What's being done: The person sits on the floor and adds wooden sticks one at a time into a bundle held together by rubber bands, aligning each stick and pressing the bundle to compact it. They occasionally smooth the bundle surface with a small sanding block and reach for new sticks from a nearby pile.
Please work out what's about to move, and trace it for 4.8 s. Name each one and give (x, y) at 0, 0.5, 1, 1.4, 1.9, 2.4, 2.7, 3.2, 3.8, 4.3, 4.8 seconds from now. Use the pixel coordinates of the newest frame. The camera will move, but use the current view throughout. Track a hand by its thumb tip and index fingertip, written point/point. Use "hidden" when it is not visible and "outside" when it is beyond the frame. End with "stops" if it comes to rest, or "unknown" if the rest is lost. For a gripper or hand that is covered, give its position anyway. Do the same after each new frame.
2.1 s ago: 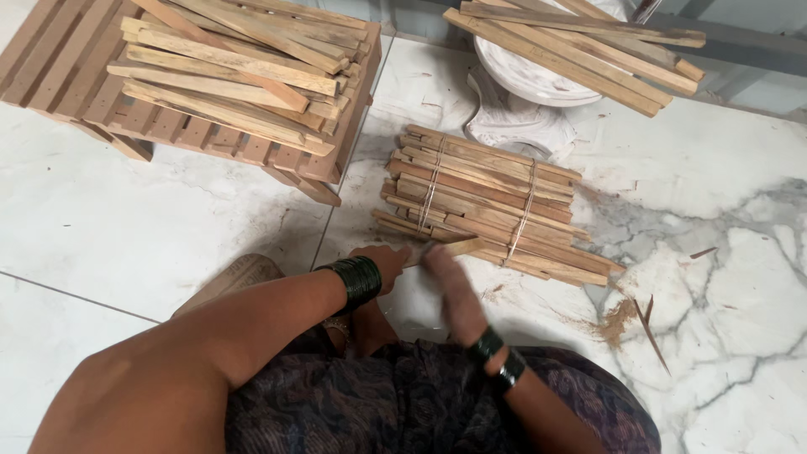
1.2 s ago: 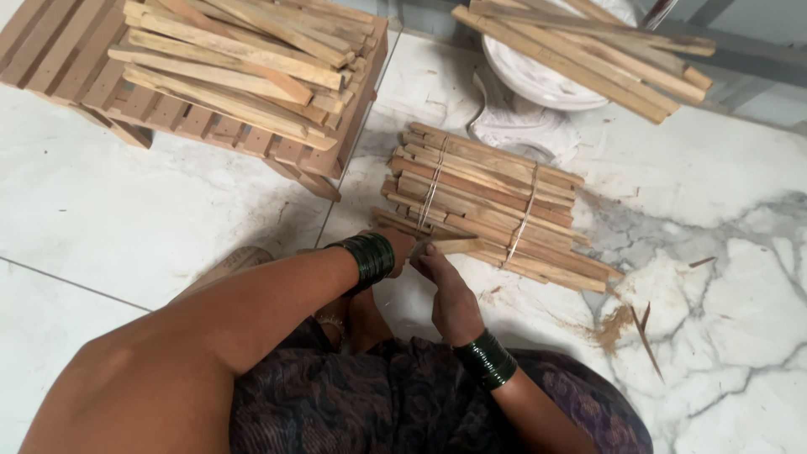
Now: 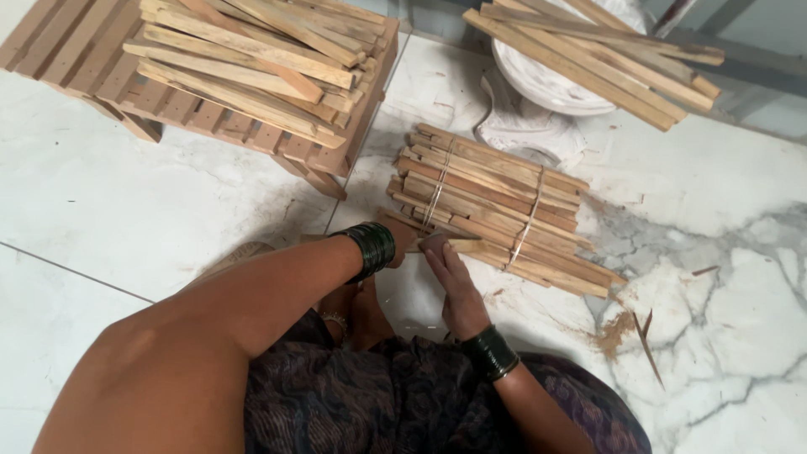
thin wooden stick: (393, 243) (393, 241) (394, 237) (395, 234) (406, 226) (396, 232) (399, 240) (400, 240) (426, 243) (422, 237) (423, 234)
small maroon sandpaper piece: (434, 243) (438, 241) (439, 238) (432, 234) (442, 228) (435, 235) (471, 225) (468, 243) (425, 240) (423, 240) (432, 236)
left hand: (396, 258)/(402, 248) (390, 256)/(407, 241) (391, 252)/(410, 233) (394, 247)/(401, 233) (418, 233)/(426, 226) (409, 238)/(406, 242) (396, 246)/(395, 239) (397, 250)/(392, 250) (402, 259)/(402, 239) (388, 247)/(389, 228) (388, 249)/(392, 225)
right hand: (457, 287)/(433, 253) (463, 286)/(438, 251) (457, 281)/(437, 248) (457, 280)/(436, 247) (463, 279)/(446, 242) (453, 282)/(433, 249) (472, 259)/(474, 221) (472, 251)/(460, 236) (441, 274)/(430, 251) (450, 279)/(427, 249) (456, 273)/(436, 244)

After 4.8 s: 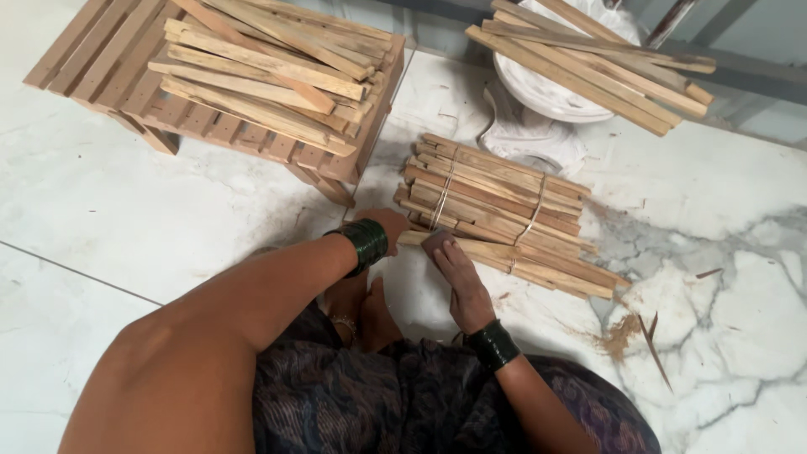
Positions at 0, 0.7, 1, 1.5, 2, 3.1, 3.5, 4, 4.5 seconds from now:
small maroon sandpaper piece: (438, 243) (502, 230) (445, 236) (451, 233) (448, 233) (485, 228) (460, 236) stops
left hand: (395, 257)/(399, 233) (371, 241)/(401, 219) (371, 247)/(392, 235) (387, 234)/(397, 227) (390, 232)/(408, 219) (383, 244)/(399, 226) (383, 245)/(400, 222) (379, 251)/(390, 236) (380, 248)/(387, 242)
right hand: (462, 279)/(442, 251) (505, 252)/(492, 222) (461, 269)/(445, 245) (464, 266)/(453, 239) (461, 268)/(449, 243) (487, 254)/(482, 228) (479, 270)/(466, 240) stops

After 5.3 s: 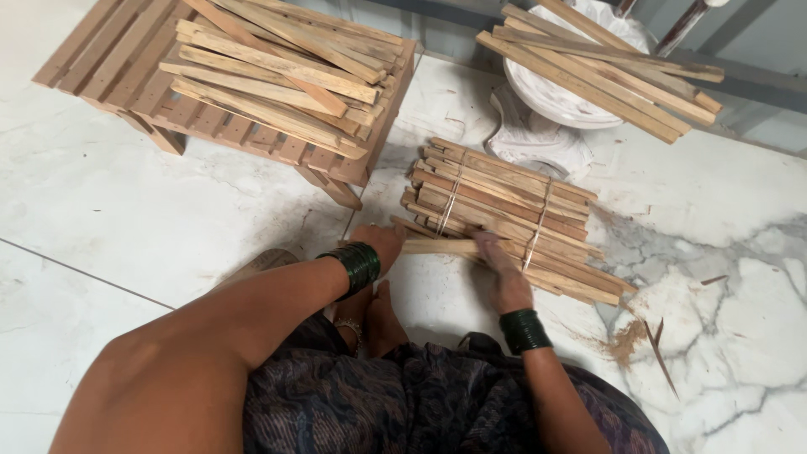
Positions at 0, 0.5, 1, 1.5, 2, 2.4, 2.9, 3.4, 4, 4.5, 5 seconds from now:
thin wooden stick: (429, 246) (428, 255) (430, 255) (429, 244) (425, 255) (422, 256) (419, 254) (418, 254) (444, 262) (441, 257) (439, 240)
small maroon sandpaper piece: (484, 238) (481, 239) (494, 232) (489, 234) (487, 235) (463, 236) (464, 240) (456, 243) (479, 240) (488, 236) (501, 232)
left hand: (387, 254)/(396, 224) (369, 287)/(409, 269) (396, 275)/(410, 267) (396, 257)/(389, 250) (392, 278)/(399, 255) (390, 277)/(391, 267) (385, 276)/(382, 266) (382, 281)/(384, 265) (412, 279)/(411, 260) (409, 270)/(407, 255) (394, 248)/(402, 223)
right hand: (499, 274)/(487, 239) (500, 272)/(480, 238) (489, 264)/(482, 236) (501, 258)/(491, 234) (501, 265)/(488, 231) (473, 260)/(460, 237) (487, 272)/(466, 241) (478, 276)/(459, 246) (506, 269)/(491, 237) (503, 265)/(485, 233) (503, 260)/(496, 227)

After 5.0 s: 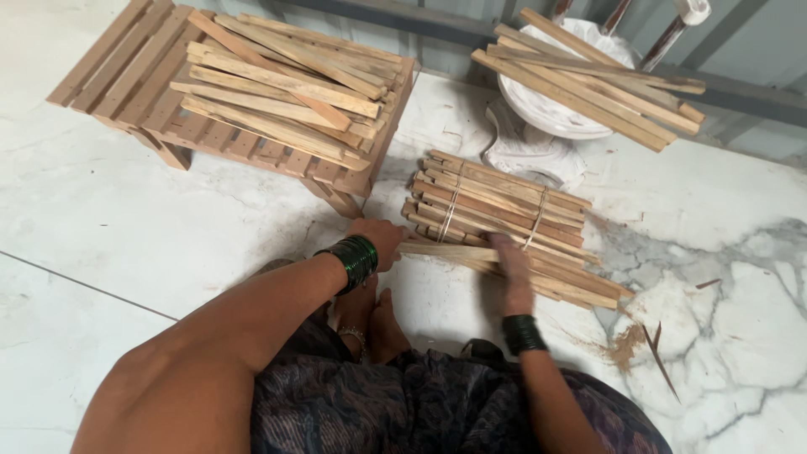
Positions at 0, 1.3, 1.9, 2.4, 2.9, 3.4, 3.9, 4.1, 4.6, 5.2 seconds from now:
thin wooden stick: (439, 250) (441, 244) (421, 246) (429, 256) (432, 258) (431, 259) (431, 257) (429, 257) (428, 261) (429, 265)
small maroon sandpaper piece: (499, 241) (510, 247) (466, 244) (489, 242) (501, 243) (500, 244) (501, 245) (457, 248) (440, 254) (472, 248)
left hand: (395, 258)/(402, 234) (407, 248)/(408, 230) (375, 246)/(372, 240) (384, 264)/(382, 251) (384, 269)/(380, 258) (383, 269)/(380, 257) (366, 268)/(376, 253) (368, 266)/(377, 250) (363, 270)/(374, 257) (370, 276)/(373, 263)
right hand: (503, 269)/(494, 236) (508, 261)/(515, 242) (483, 262)/(466, 242) (481, 268)/(481, 239) (495, 267)/(492, 243) (502, 266)/(497, 239) (510, 268)/(497, 236) (484, 276)/(466, 247) (470, 288)/(451, 256) (488, 277)/(477, 246)

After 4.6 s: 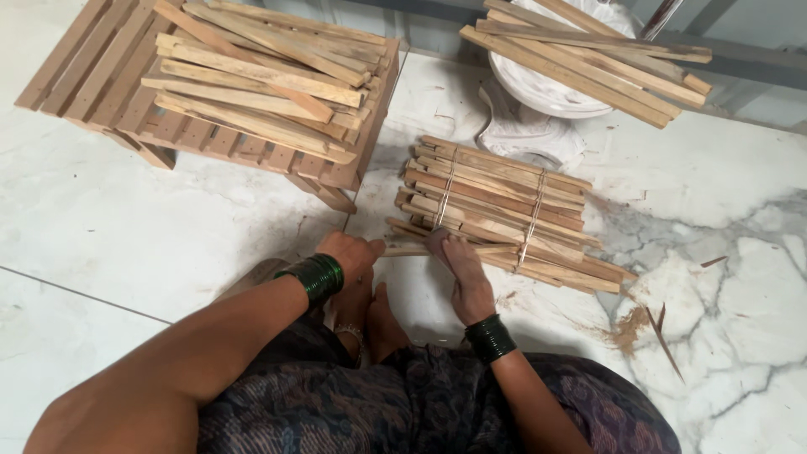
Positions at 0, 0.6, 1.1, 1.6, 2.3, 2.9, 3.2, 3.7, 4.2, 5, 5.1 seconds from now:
thin wooden stick: (426, 250) (427, 254) (427, 253) (426, 247) (426, 248) (430, 242) (428, 247) (427, 249) (426, 245) (513, 226) (514, 229)
small maroon sandpaper piece: (438, 242) (470, 234) (454, 238) (449, 241) (484, 239) (476, 236) (458, 237) (447, 240) (463, 237) (453, 250) (449, 253)
left hand: (361, 262)/(370, 248) (367, 268)/(370, 254) (358, 268)/(371, 252) (359, 251)/(363, 237) (358, 252)/(362, 232) (366, 234)/(369, 214) (363, 258)/(364, 223) (367, 266)/(363, 229) (382, 258)/(394, 239) (416, 292)/(434, 243) (414, 285)/(425, 263)
right hand: (470, 275)/(449, 243) (488, 263)/(476, 232) (465, 264)/(456, 241) (455, 268)/(456, 241) (489, 257)/(488, 230) (476, 263)/(471, 234) (472, 264)/(458, 236) (465, 263)/(456, 238) (479, 254)/(475, 233) (467, 257)/(454, 247) (466, 258)/(453, 248)

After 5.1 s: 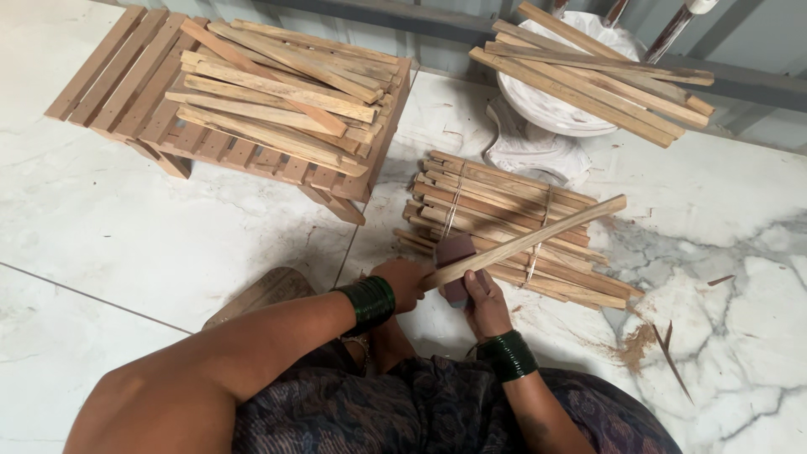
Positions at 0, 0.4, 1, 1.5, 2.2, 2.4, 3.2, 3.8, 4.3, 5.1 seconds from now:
thin wooden stick: (520, 243) (493, 256) (479, 282) (439, 260) (436, 273) (441, 271) (443, 270) (442, 269) (443, 271) (432, 277)
small maroon sandpaper piece: (455, 266) (449, 275) (446, 300) (520, 244) (499, 251) (412, 276) (499, 248) (495, 250) (494, 251) (464, 259)
left hand: (420, 297)/(431, 276) (393, 311)/(395, 292) (381, 320)/(388, 317) (367, 286)/(362, 278) (372, 294)/(363, 283) (372, 293)/(363, 281) (376, 291)/(368, 281) (373, 288)/(367, 278) (372, 289)/(364, 280) (376, 297)/(368, 294)
right hand: (471, 272)/(459, 262) (462, 283)/(452, 273) (452, 308)/(438, 296) (531, 257)/(523, 244) (487, 273)/(485, 246) (444, 305)/(419, 276) (503, 266)/(495, 239) (499, 272)/(495, 239) (502, 269)/(497, 240) (486, 286)/(470, 254)

